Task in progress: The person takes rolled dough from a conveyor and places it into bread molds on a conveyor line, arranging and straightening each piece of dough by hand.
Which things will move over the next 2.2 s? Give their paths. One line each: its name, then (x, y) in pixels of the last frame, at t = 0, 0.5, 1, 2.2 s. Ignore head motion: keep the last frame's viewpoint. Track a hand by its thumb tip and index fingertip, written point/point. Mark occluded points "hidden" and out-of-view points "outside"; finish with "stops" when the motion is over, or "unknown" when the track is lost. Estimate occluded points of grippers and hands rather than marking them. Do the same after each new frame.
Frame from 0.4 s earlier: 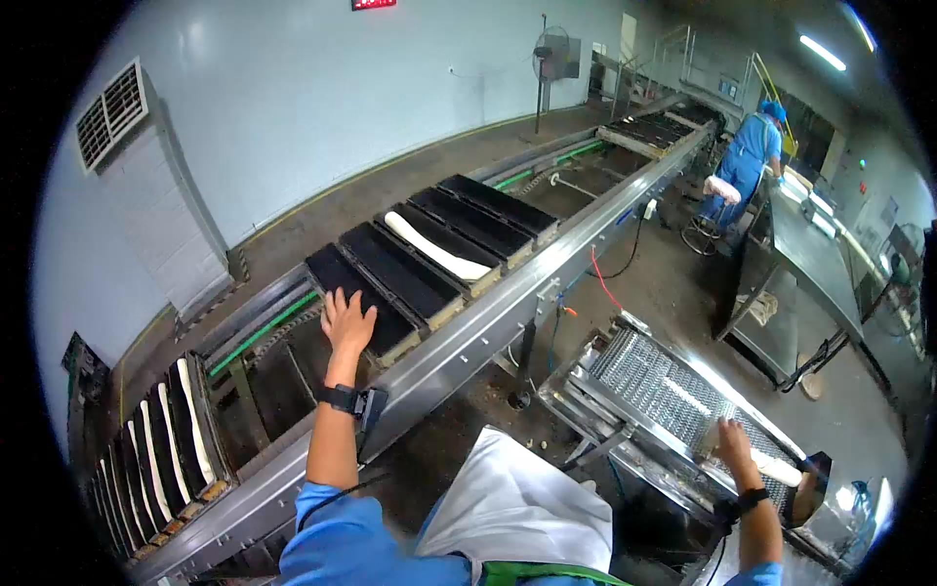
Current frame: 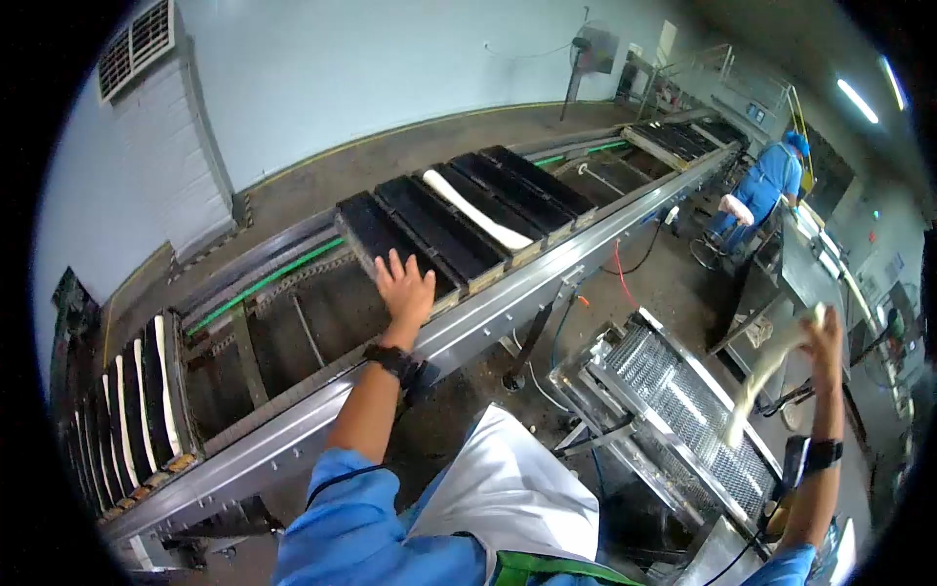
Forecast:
long white rolled dough: (764, 369) (461, 205) (410, 222) (412, 231)
black multi-slot bread mold tray: (466, 227) (463, 222) (463, 222) (500, 192)
left hand: (429, 272)/(410, 255) (440, 245)/(427, 236) (462, 264)/(461, 253) (395, 210)/(391, 198)
right hand: (806, 321)/(812, 308) (529, 215)/(547, 190) (617, 329)/(616, 311) (450, 302)/(459, 293)

